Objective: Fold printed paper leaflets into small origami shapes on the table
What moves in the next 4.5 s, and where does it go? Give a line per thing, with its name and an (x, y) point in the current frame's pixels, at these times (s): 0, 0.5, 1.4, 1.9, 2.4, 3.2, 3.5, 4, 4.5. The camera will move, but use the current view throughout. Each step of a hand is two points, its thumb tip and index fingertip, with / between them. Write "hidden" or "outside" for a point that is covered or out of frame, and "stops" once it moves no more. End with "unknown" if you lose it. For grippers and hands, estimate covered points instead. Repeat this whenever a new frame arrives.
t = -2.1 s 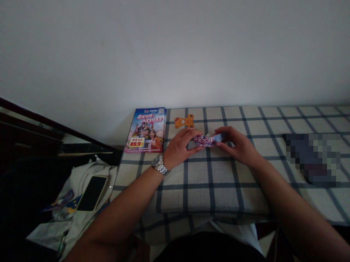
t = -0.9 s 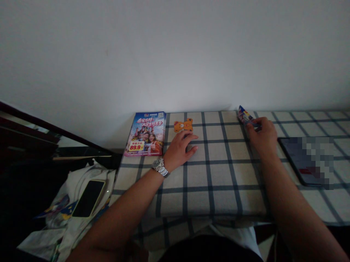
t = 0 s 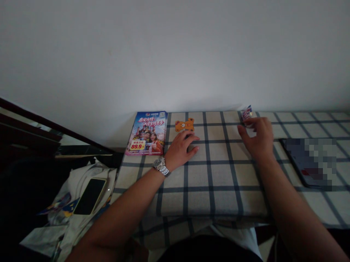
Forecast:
printed leaflet with blue front and white back: (148, 132) (148, 132) (147, 132) (148, 132) (165, 132) (193, 141) (194, 143) (198, 144) (199, 142)
left hand: (198, 148)/(200, 141) (198, 148)/(200, 141) (167, 130)/(161, 125) (164, 129)/(161, 128) (175, 133)/(176, 135) (203, 158)/(208, 149) (203, 155)/(207, 148) (201, 151)/(204, 142) (199, 149)/(201, 137)
right hand: (239, 127)/(244, 123) (217, 141)/(218, 138) (217, 141)/(216, 139) (217, 141)/(216, 139) (218, 140)/(216, 138) (214, 143)/(211, 136) (214, 146)/(208, 139) (216, 144)/(209, 137) (211, 153)/(207, 138)

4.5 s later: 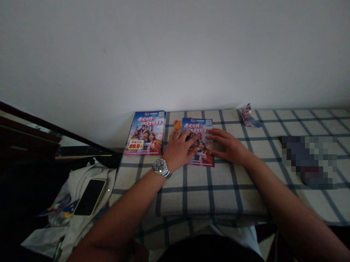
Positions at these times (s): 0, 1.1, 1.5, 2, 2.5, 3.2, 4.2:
printed leaflet with blue front and white back: (197, 141) (200, 139) (198, 138) (197, 137) (198, 138) (200, 144) (201, 148)
left hand: (198, 149)/(200, 136) (200, 163)/(202, 152) (198, 152)/(198, 153) (200, 152)/(199, 149) (196, 150)/(197, 143) (196, 147)/(197, 145) (195, 147)/(196, 136)
right hand: (210, 152)/(206, 138) (214, 151)/(209, 137) (215, 151)/(209, 140) (214, 151)/(212, 150) (216, 147)/(215, 146) (213, 146)/(212, 145) (212, 145)/(210, 143)

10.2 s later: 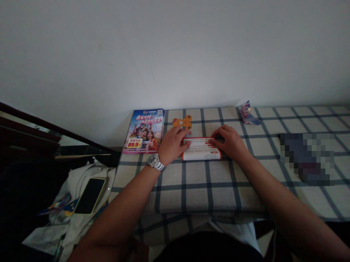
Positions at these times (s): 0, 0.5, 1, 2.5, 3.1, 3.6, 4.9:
left hand: (189, 142)/(191, 134) (189, 142)/(191, 135) (190, 142)/(196, 141) (196, 150)/(201, 144) (196, 150)/(201, 144) (196, 150)/(201, 143) (199, 157)/(200, 143)
right hand: (211, 140)/(213, 138) (211, 140)/(213, 138) (210, 140)/(211, 140) (211, 140)/(212, 141) (209, 148)/(205, 146) (206, 153)/(203, 147) (205, 157)/(204, 147)

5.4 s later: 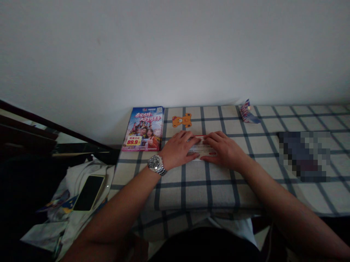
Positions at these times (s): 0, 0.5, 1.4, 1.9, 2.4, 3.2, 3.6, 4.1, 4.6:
right hand: (203, 157)/(201, 145) (202, 157)/(201, 144) (202, 159)/(202, 145) (203, 159)/(203, 145) (205, 161)/(202, 145) (208, 161)/(202, 145) (207, 157)/(201, 143) (209, 157)/(202, 142) (212, 155)/(203, 140)

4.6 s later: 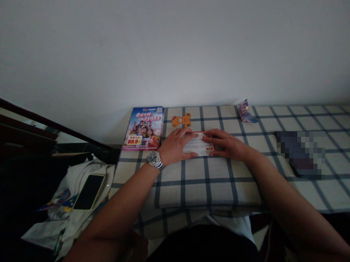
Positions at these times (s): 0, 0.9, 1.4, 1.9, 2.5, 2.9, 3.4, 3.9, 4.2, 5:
left hand: (196, 155)/(198, 136) (196, 154)/(199, 136) (189, 141)/(193, 134) (188, 139)/(191, 135) (194, 146)/(199, 136) (197, 146)/(200, 136) (199, 149)/(203, 138) (199, 148)/(205, 140) (198, 148)/(206, 140) (199, 148)/(208, 142)
right hand: (212, 154)/(203, 139) (209, 150)/(202, 141) (211, 140)/(207, 135) (209, 143)/(204, 136) (209, 142)/(203, 137) (209, 141)/(204, 137) (207, 140)/(204, 137) (209, 137)/(205, 136) (208, 137)/(203, 133) (209, 135)/(203, 130)

